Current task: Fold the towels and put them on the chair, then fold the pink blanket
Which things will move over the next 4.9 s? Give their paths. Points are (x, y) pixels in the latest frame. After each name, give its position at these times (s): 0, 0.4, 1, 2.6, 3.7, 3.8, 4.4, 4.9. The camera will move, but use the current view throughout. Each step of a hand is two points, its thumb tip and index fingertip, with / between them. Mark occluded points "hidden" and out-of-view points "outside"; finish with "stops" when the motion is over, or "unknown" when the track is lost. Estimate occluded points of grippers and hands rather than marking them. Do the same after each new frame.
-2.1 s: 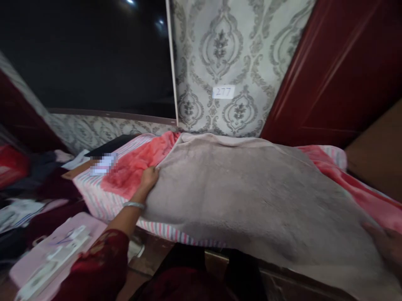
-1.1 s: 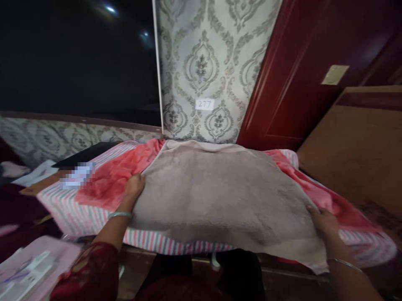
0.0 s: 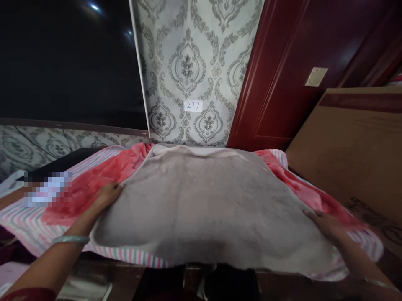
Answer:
grey towel: (210, 205) (209, 202) (202, 197) (200, 186) (201, 183) (199, 192) (200, 192) (203, 191)
left hand: (122, 184)/(120, 191) (133, 181)/(130, 186) (159, 153)/(155, 160) (159, 145)/(156, 147) (159, 144)/(153, 144) (158, 145)/(153, 144) (183, 157)/(184, 152) (167, 148)/(165, 146)

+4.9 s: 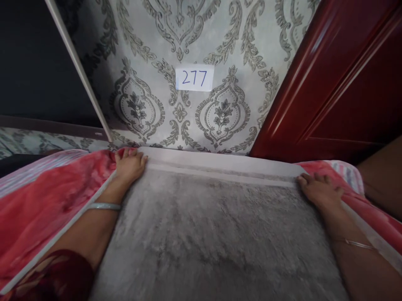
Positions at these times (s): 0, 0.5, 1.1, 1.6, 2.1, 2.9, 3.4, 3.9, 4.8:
grey towel: (210, 247) (209, 244) (209, 247) (217, 248) (220, 267) outside outside outside (212, 290)
left hand: (149, 157)/(148, 152) (185, 180)/(188, 168) (145, 158)/(141, 153) (143, 159)/(140, 154) (153, 178)/(151, 166) outside/(50, 271) outside outside/(17, 264) (142, 237)/(143, 209)
right hand: (295, 173)/(296, 170) (242, 184)/(237, 172) (291, 177)/(296, 172) (292, 178)/(297, 173) unknown

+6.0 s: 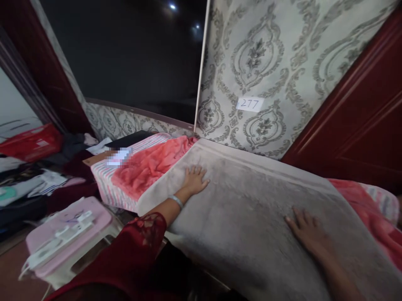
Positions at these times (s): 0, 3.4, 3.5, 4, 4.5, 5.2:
grey towel: (254, 213) (248, 215) (246, 216) (245, 212) (250, 214) (250, 214)
left hand: (209, 181)/(206, 171) (187, 193)/(190, 173) (187, 192)/(190, 177) (185, 195)/(186, 183) (211, 197)/(213, 185) (186, 176)/(184, 168)
right hand: (283, 218)/(287, 209) outside outside outside (332, 250)/(337, 239) (288, 234)/(293, 223)

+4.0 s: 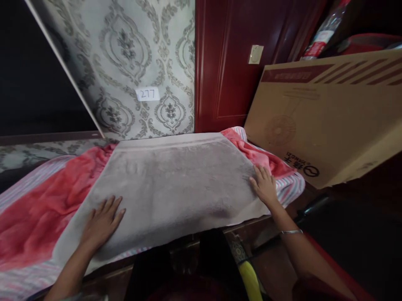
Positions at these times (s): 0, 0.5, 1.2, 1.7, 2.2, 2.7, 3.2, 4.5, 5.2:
left hand: (121, 211)/(119, 199) (149, 194)/(148, 183) (115, 193)/(109, 187) (163, 179)/(162, 169) (168, 179)/(168, 169) (204, 174)/(201, 166) (185, 173)/(180, 165) (177, 170)/(175, 164) (173, 171)/(174, 167)
right hand: (251, 178)/(253, 169) (227, 173)/(229, 166) (211, 180)/(212, 172) (181, 176)/(181, 167) (227, 164)/(229, 159) stops

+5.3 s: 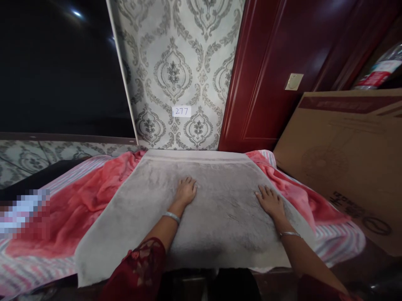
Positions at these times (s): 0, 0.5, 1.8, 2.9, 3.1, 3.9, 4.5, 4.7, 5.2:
left hand: (195, 186)/(196, 181) (196, 186)/(196, 181) (162, 174)/(159, 168) unknown
right hand: (257, 193)/(260, 187) (257, 191)/(260, 186) (227, 181)/(226, 176) (226, 181)/(226, 175) (226, 180)/(226, 175) (245, 168)/(246, 164) (242, 168)/(245, 166) (230, 177)/(232, 174) (274, 204)/(275, 197)

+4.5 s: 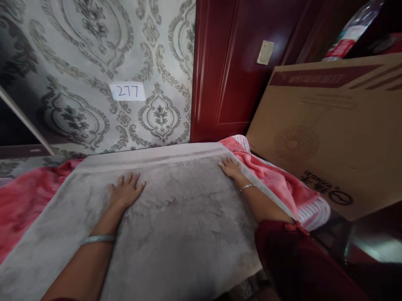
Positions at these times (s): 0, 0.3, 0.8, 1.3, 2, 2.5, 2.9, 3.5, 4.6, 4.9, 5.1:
left hand: (142, 182)/(138, 174) (143, 181)/(138, 173) (69, 233)/(76, 212) unknown
right hand: (219, 162)/(221, 158) (208, 178)/(209, 171) (257, 200)/(256, 190) (265, 204)/(263, 194) (210, 237)/(204, 217) (210, 228)/(203, 205) (191, 237)/(186, 215) (184, 250)/(178, 224) (187, 245)/(182, 224) stops

